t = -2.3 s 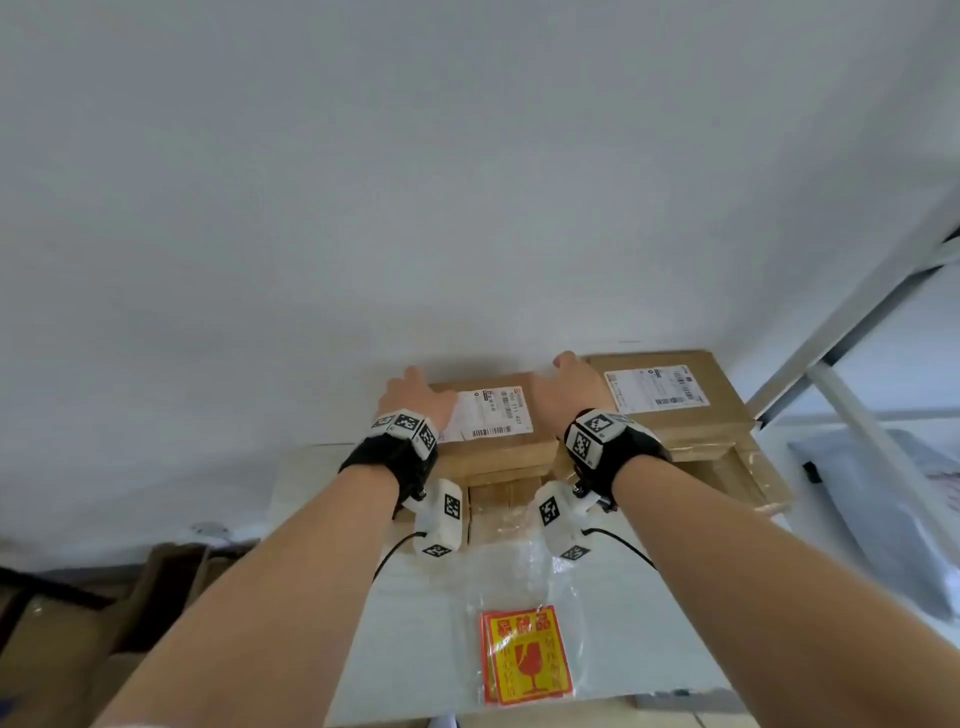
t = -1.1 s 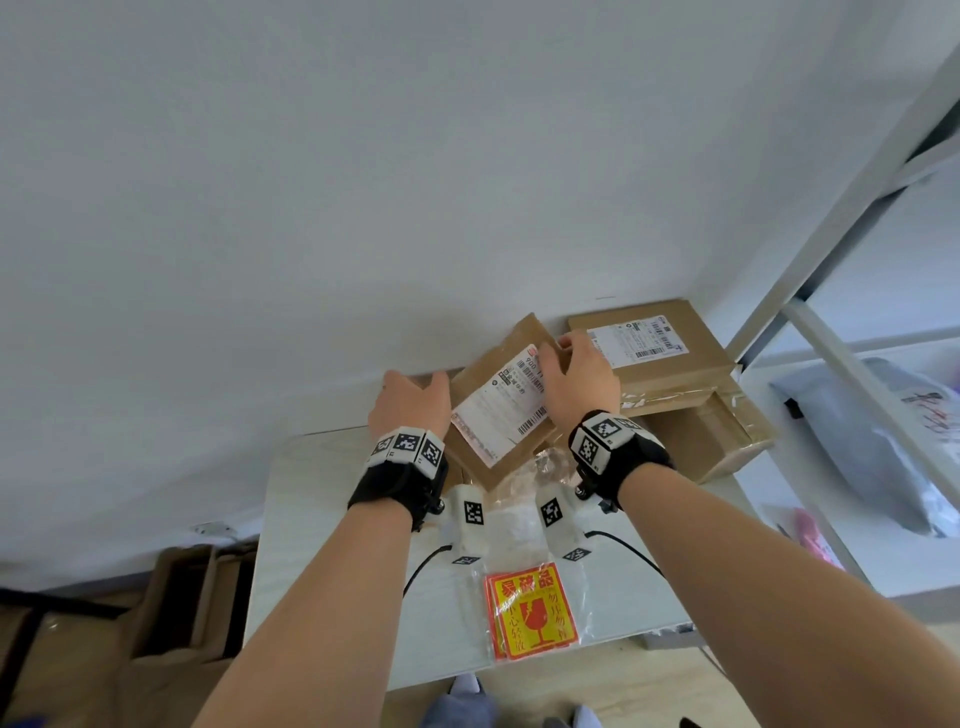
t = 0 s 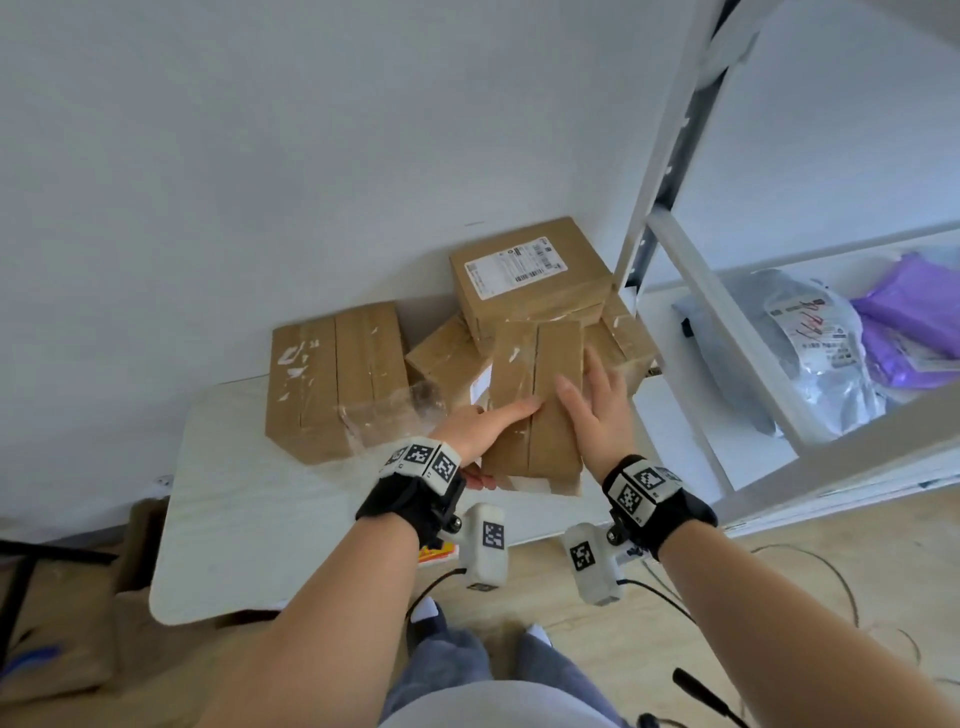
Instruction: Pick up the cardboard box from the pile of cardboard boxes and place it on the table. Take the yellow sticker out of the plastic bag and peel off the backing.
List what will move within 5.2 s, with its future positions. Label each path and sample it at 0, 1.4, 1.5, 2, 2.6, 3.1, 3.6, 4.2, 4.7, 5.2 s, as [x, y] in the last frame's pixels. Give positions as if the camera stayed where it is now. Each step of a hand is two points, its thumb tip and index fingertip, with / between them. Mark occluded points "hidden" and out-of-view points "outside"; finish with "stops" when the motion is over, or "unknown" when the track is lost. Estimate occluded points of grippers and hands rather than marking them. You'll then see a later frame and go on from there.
clear plastic bag of yellow stickers: [420, 518] [420, 518] [426, 500] [420, 508] [423, 472] [437, 480] [448, 489] [389, 497] [351, 482] [351, 482]
yellow fragile sticker: hidden hidden hidden hidden hidden hidden [429, 485] [463, 443] [459, 431] [485, 453]
left hand: [548, 396]/[505, 441] [415, 462]/[386, 467] [400, 445]/[372, 464] [383, 458]/[350, 458] [365, 458]/[381, 450] [397, 436]/[412, 431] [405, 441]/[420, 440] [338, 477]/[348, 460] [378, 427]/[379, 418] [480, 409]/[480, 411]
right hand: [559, 377]/[582, 342] [488, 407]/[481, 375] [465, 416]/[451, 389] [413, 431]/[413, 439] [454, 415]/[435, 419] [450, 456]/[435, 456] [444, 458]/[443, 467] [491, 432]/[491, 441] [490, 419]/[487, 424] [505, 418]/[502, 415]

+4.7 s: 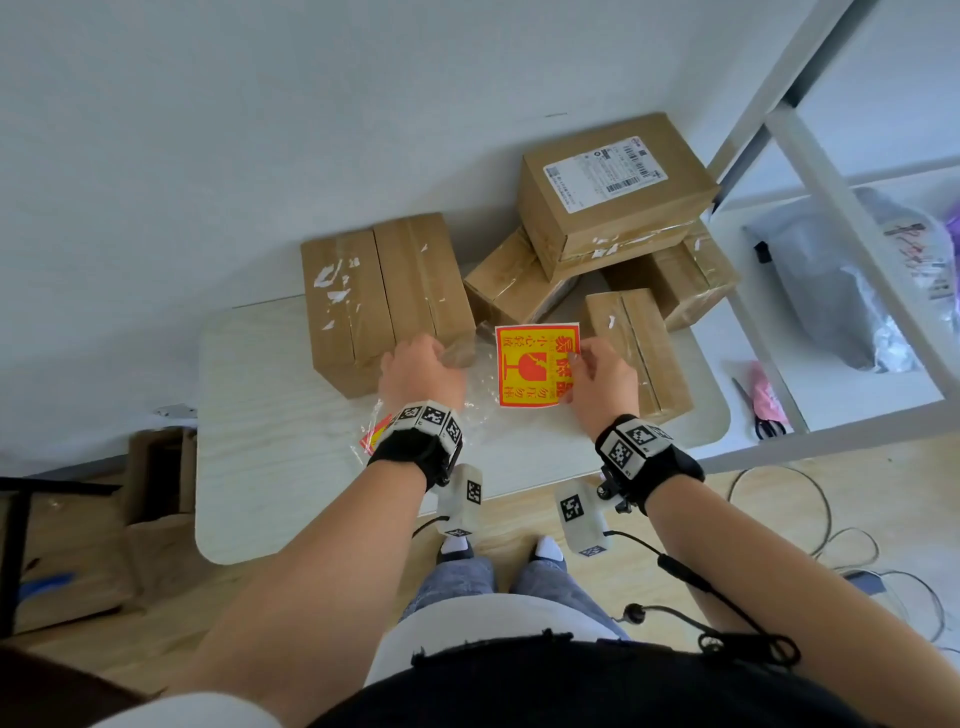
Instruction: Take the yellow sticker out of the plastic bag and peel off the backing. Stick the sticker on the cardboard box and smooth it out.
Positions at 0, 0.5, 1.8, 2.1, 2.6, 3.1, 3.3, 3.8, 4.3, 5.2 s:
yellow fragile sticker: [537, 365] [574, 389] [629, 362] [626, 359] [630, 371] [625, 372] [623, 372] [656, 356] [731, 363] [673, 352]
white sticker backing paper: hidden hidden hidden hidden hidden hidden hidden [636, 347] [561, 373] [603, 427]
left hand: [443, 360]/[443, 350] [570, 341]/[565, 344] [614, 346]/[621, 345] [616, 347]/[623, 349] [625, 352]/[626, 347] [623, 351]/[627, 358] [623, 346]/[626, 358] [604, 348]/[610, 358] [529, 342]/[534, 348] [681, 338]/[661, 333]
right hand: [573, 352]/[569, 357] [599, 353]/[591, 348] [626, 343]/[610, 337] [630, 345]/[611, 343] [634, 339]/[623, 348] [636, 344]/[628, 361] [636, 341]/[627, 357] [697, 332]/[680, 344] [792, 346]/[766, 353] [700, 320]/[687, 330]

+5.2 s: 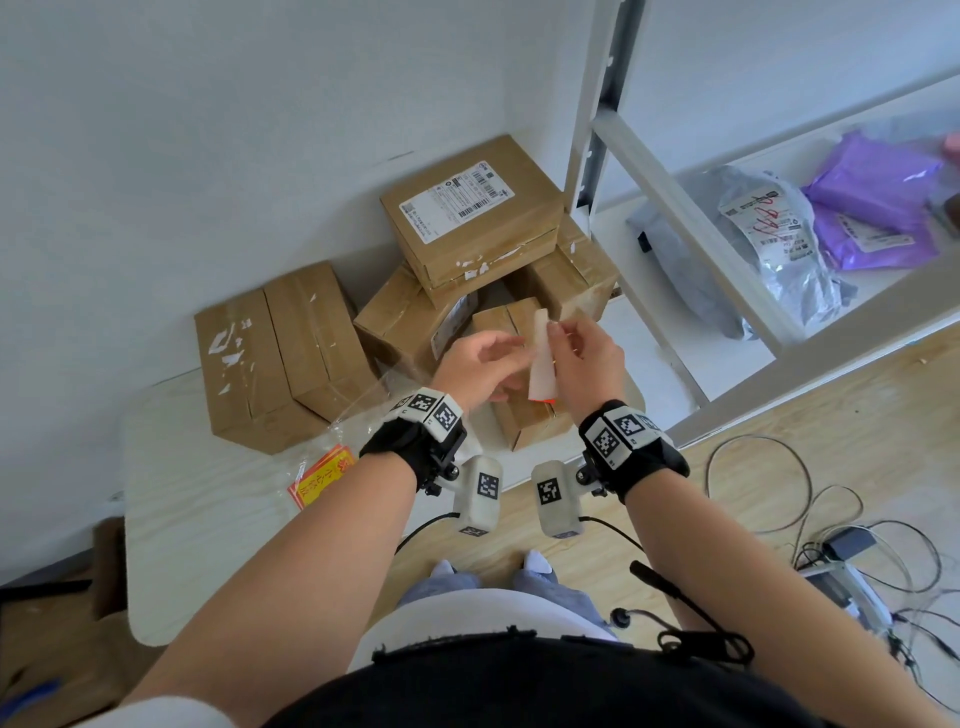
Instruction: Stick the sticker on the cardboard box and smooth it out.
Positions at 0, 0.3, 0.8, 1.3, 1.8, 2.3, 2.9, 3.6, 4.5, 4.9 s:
yellow fragile sticker: [542, 357] [543, 349] [534, 351] [528, 352] [523, 340] [514, 353] [510, 360] [518, 357] stops
left hand: [535, 344]/[527, 342] [535, 328]/[532, 337] [542, 342]/[524, 341] [510, 357]/[517, 346] [503, 340]/[499, 336] [488, 347]/[471, 341] [481, 357]/[467, 349] [489, 349]/[479, 338] [501, 344]/[488, 339] [501, 340]/[481, 333]
right hand: [557, 323]/[552, 334] [536, 332]/[535, 327] [537, 343]/[541, 335] [559, 344]/[569, 334] [560, 331]/[561, 340] [546, 341]/[554, 352] [542, 346]/[550, 357] [551, 345]/[558, 360] [553, 342]/[566, 353] [552, 349]/[572, 371]

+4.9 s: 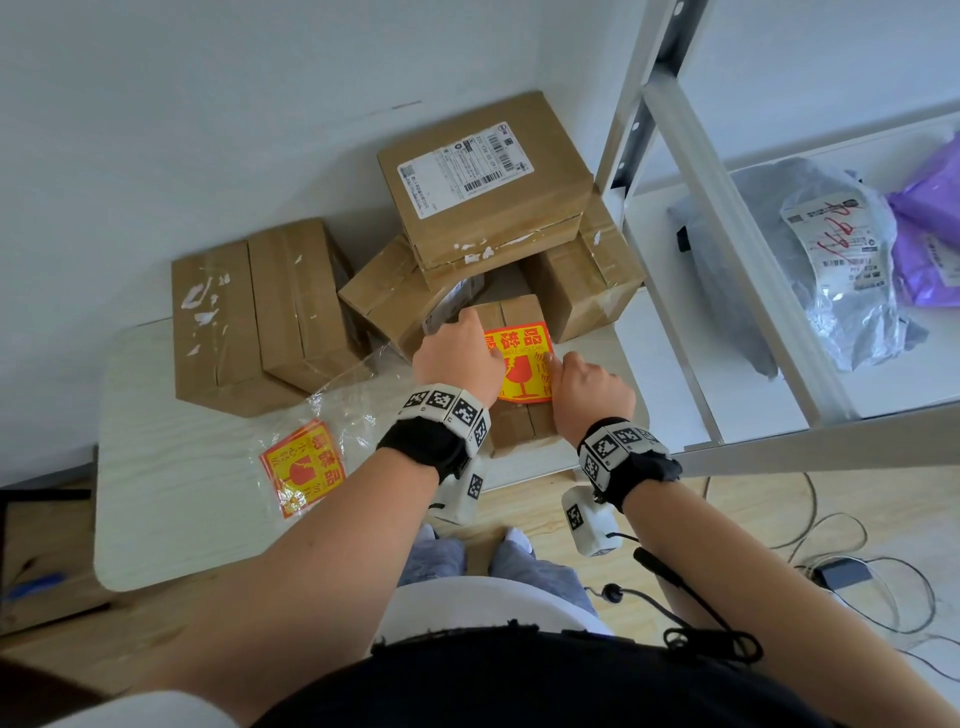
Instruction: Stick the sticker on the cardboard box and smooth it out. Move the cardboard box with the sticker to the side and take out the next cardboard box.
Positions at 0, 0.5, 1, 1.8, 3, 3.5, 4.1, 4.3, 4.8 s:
small cardboard box with shipping label: [516, 374] [508, 374] [504, 377] [488, 355] outside [124, 361] [123, 370] stops
yellow fragile sticker: [519, 362] [512, 364] [505, 366] [491, 343] outside [99, 360] [79, 364] stops
left hand: [495, 339]/[474, 327] [502, 359]/[485, 313] [480, 378]/[458, 332] [457, 357]/[429, 307] outside [59, 383]/[56, 376] [33, 376]/outside [43, 360]/[3, 331] [194, 364]/[146, 325]
right hand: [553, 355]/[572, 382] [552, 355]/[564, 388] [549, 355]/[559, 388] [509, 356]/[536, 392] outside/[28, 369] [94, 371]/[128, 379] [90, 367]/[111, 334] [109, 352]/[125, 317] [244, 359]/[251, 333]

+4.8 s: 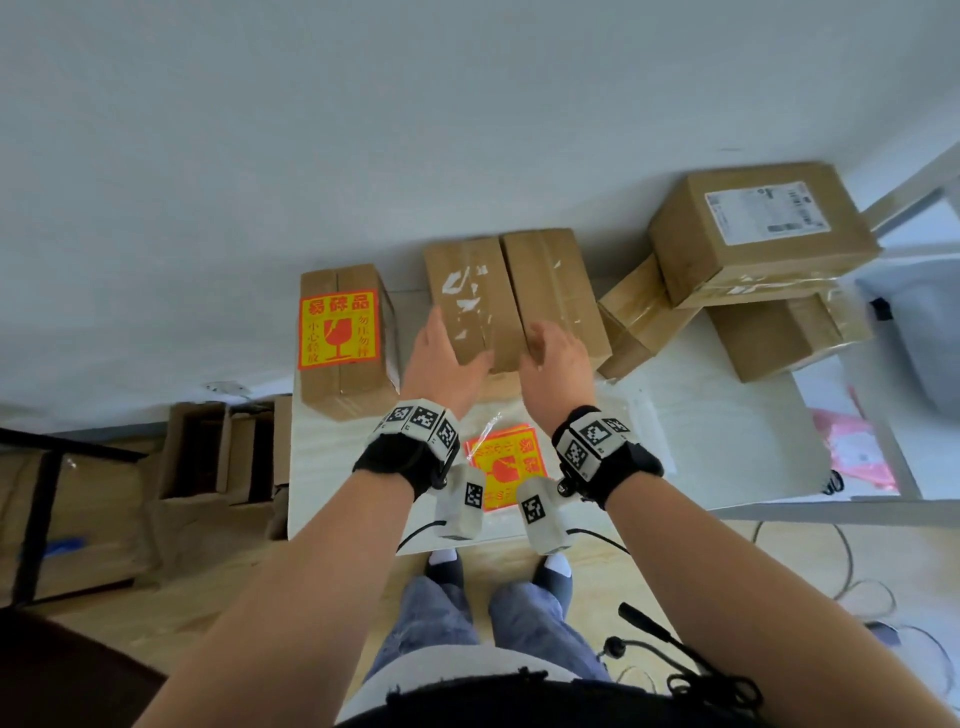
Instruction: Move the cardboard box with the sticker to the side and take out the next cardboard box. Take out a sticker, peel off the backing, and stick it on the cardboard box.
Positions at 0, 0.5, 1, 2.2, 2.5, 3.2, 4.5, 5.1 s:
cardboard box with torn white label scraps: [473, 305] [453, 310] [458, 292] [775, 414] [777, 417] [744, 407] [754, 412] [754, 412]
clear plastic bag of yellow stickers: [506, 461] [506, 461] [506, 461] [506, 461] [506, 461] [506, 461] [526, 466] [541, 450]
left hand: [490, 348]/[432, 302] [515, 344]/[417, 325] [467, 320]/[386, 300] [825, 440]/[799, 391] [783, 437]/[765, 380] [742, 425]/[721, 386] [486, 451]/[475, 458] [484, 422]/[475, 422]
right hand: [528, 351]/[530, 327] [543, 363]/[541, 312] [536, 338]/[540, 304] [859, 431]/[847, 485] [834, 433]/[836, 481] [789, 429]/[787, 432] [574, 479]/[556, 469] [656, 467]/[634, 445]

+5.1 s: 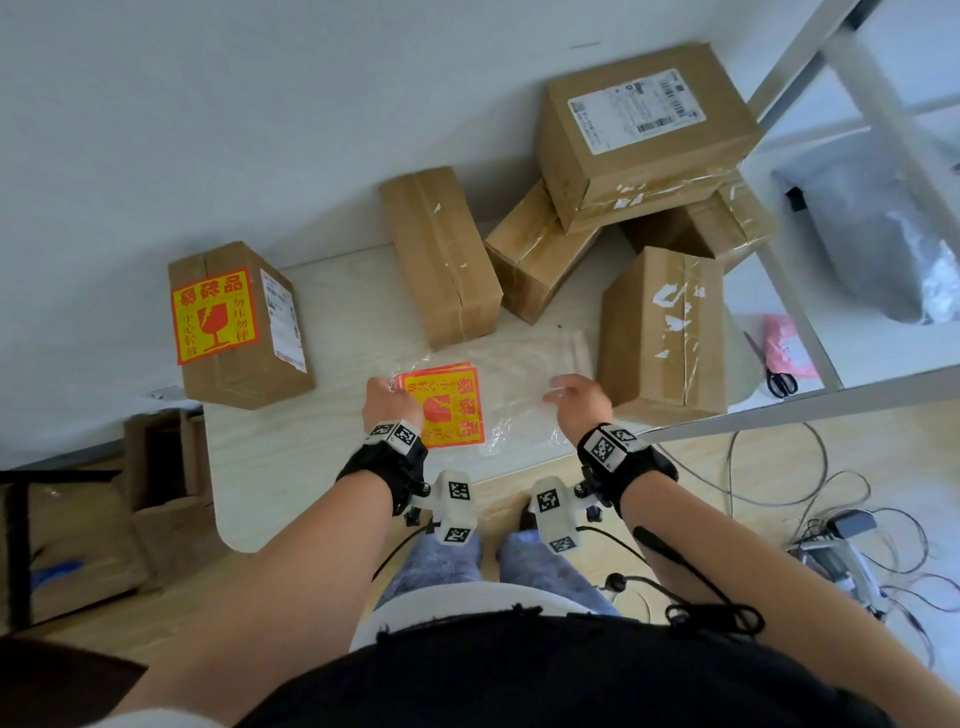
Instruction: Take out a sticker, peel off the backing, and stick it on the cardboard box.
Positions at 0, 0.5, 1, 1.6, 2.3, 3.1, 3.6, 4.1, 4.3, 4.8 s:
clear plastic bag of yellow stickers: [458, 404] [465, 399] [466, 411] [398, 418] [383, 401] [383, 401] [383, 401] hidden hidden hidden
yellow fragile sticker: hidden hidden [477, 404] [530, 367] [543, 365] [631, 377] [638, 371] [628, 369] stops
left hand: [393, 385]/[389, 387] [416, 378]/[415, 372] [430, 379]/[424, 397] [347, 410]/[337, 402] [522, 311]/[513, 286] [629, 349]/[625, 341] [633, 299]/[638, 325] [634, 298]/[645, 311] [638, 298]/[647, 311] [641, 303]/[643, 312]
right hand: [572, 401]/[552, 382] [533, 392]/[512, 381] [516, 405]/[509, 401] [565, 364]/[554, 376] [582, 333]/[576, 343] [643, 327]/[645, 343] [637, 317]/[647, 340] [647, 299]/[641, 324] [655, 297]/[645, 322] [657, 302]/[644, 329]

